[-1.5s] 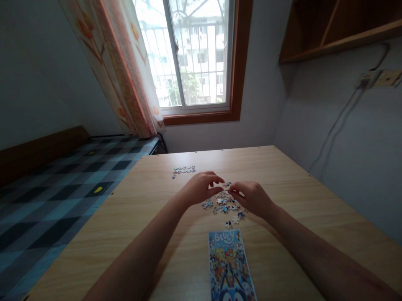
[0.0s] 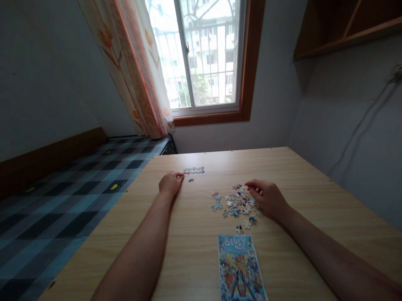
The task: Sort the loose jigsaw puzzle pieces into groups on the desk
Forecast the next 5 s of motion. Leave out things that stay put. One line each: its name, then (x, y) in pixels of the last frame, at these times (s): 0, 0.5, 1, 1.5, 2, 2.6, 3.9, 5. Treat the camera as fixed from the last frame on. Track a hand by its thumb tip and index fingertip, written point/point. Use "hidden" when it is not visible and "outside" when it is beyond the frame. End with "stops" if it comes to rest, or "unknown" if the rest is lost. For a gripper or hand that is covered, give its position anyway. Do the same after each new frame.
left hand: (183, 176)/(183, 177) (184, 177)/(186, 177) (192, 190)/(192, 182) (190, 184)/(189, 179) (188, 183)/(188, 178) (188, 184)/(187, 178) (197, 179)/(195, 174) (206, 184)/(202, 188)
right hand: (250, 189)/(245, 187) (251, 189)/(245, 187) (251, 188)/(247, 187) (250, 190)/(246, 189) (250, 190)/(246, 189) (250, 190)/(246, 190) (252, 189)/(246, 188) (263, 220)/(252, 221)

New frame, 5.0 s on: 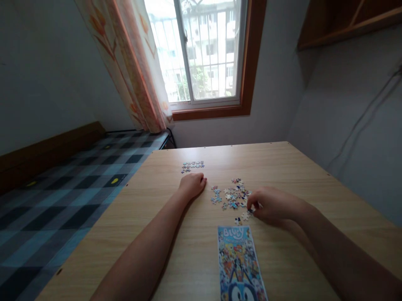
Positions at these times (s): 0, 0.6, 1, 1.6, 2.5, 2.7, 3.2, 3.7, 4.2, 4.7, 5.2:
white and navy jigsaw puzzle piece: (238, 220) (238, 220) (238, 220) (238, 220) (232, 213) (232, 214) (230, 216) (212, 185) (194, 176) (194, 176) (192, 171)
dark blue jigsaw puzzle piece: (251, 211) (251, 203) (251, 203) (262, 229) stops
left hand: (205, 179)/(201, 183) (205, 179)/(201, 183) (205, 179)/(201, 183) (213, 183)/(207, 187) (227, 215)/(233, 218) (228, 215)/(236, 217) (225, 218)/(231, 217) (216, 192)/(216, 191) (189, 174)/(190, 174) (194, 184)/(194, 179) (191, 180)/(193, 172)
right hand: (260, 212)/(250, 214) (254, 204)/(250, 208) (255, 204)/(252, 208) (259, 209)/(272, 209) (255, 176)/(268, 186) (255, 177)/(268, 187) (255, 177)/(267, 187) (255, 179)/(267, 188) (254, 178)/(266, 188) (252, 180)/(262, 189) (250, 181)/(261, 190)

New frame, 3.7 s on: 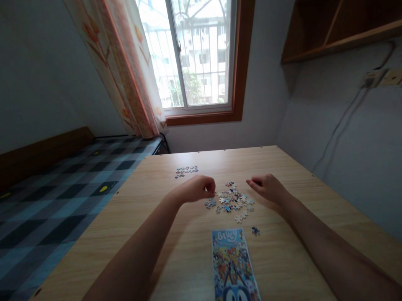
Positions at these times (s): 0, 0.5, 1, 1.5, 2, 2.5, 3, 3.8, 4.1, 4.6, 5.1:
white and navy jigsaw puzzle piece: (207, 190) (188, 181) (188, 181) (186, 176) stops
light blue jigsaw puzzle piece: hidden hidden hidden hidden hidden hidden hidden (250, 188) (247, 188) (247, 188) (242, 184)
left hand: (211, 196)/(210, 195) (183, 180)/(185, 179) (188, 189)/(189, 185) (186, 185)/(187, 178) (184, 184)/(187, 178) (184, 183)/(187, 177) (185, 182)/(188, 172) (199, 182)/(202, 179) (202, 185)/(205, 183) stops
right hand: (247, 182)/(259, 190) (246, 182)/(258, 190) (245, 184)/(255, 192) (243, 184)/(254, 193) (244, 184)/(254, 193) (245, 182)/(255, 191) (252, 192)/(249, 193) (254, 189)/(250, 187) (251, 189)/(249, 188) (254, 184)/(249, 184) (251, 182)/(251, 183)

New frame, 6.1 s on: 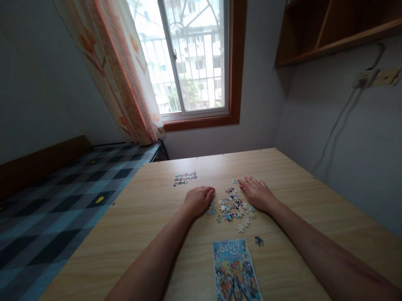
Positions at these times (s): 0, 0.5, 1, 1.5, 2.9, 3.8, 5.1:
dark blue jigsaw puzzle piece: (259, 241) (259, 241) (259, 241) (259, 241) (259, 241) (257, 237) (236, 201)
light blue jigsaw puzzle piece: (234, 181) (234, 183) (229, 182) (219, 185) stops
left hand: (214, 191)/(215, 193) (214, 191)/(215, 193) (214, 191)/(214, 193) (216, 193)/(218, 189) (213, 193)/(213, 194) (212, 192)/(212, 194) (232, 203)/(231, 208)
right hand: (242, 187)/(239, 181) (242, 187)/(238, 182) (236, 183)/(232, 181) (236, 175)/(228, 174) (267, 208)/(264, 205) (266, 238)/(259, 238) (242, 202)/(240, 198)

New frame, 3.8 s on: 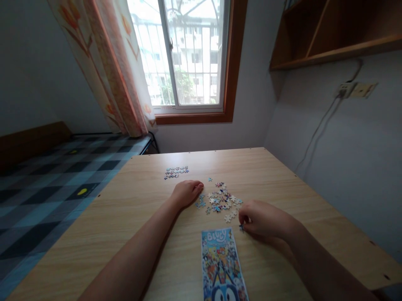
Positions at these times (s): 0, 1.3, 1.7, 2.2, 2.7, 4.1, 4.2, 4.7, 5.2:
dark blue jigsaw puzzle piece: (242, 227) (225, 194) (184, 181) (182, 182) (183, 180) stops
left hand: (202, 186)/(202, 189) (221, 196)/(220, 201) (183, 184)/(182, 190) (180, 187)/(180, 186) (182, 189)/(182, 183) (181, 185)/(181, 180) stops
right hand: (249, 227)/(244, 228) (230, 195)/(229, 192) (234, 194)/(230, 193) (235, 194)/(231, 194) (232, 198)/(229, 198) (237, 194)/(234, 194) stops

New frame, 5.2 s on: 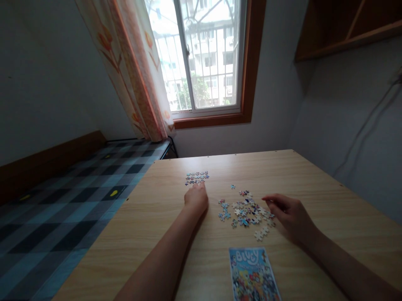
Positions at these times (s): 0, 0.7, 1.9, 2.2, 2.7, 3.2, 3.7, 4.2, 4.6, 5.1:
light blue jigsaw puzzle piece: (233, 186) (233, 186) (231, 185) (220, 184) (209, 182) stops
left hand: (201, 191)/(202, 185) (207, 187)/(206, 186) (180, 176)/(189, 183) (181, 175)/(189, 183) (181, 175)/(189, 184) (181, 175)/(190, 184) (182, 175)/(191, 184) (184, 174)/(192, 184) (184, 174)/(192, 184) (188, 175)/(195, 185)
right hand: (268, 204)/(263, 202) (269, 201)/(264, 198) (236, 183)/(230, 184) (223, 184)/(223, 184) (211, 182)/(211, 182) (210, 182)/(210, 180) (210, 182)/(209, 180) (209, 182)/(209, 179) (211, 178)/(210, 177) (231, 168)/(232, 169)

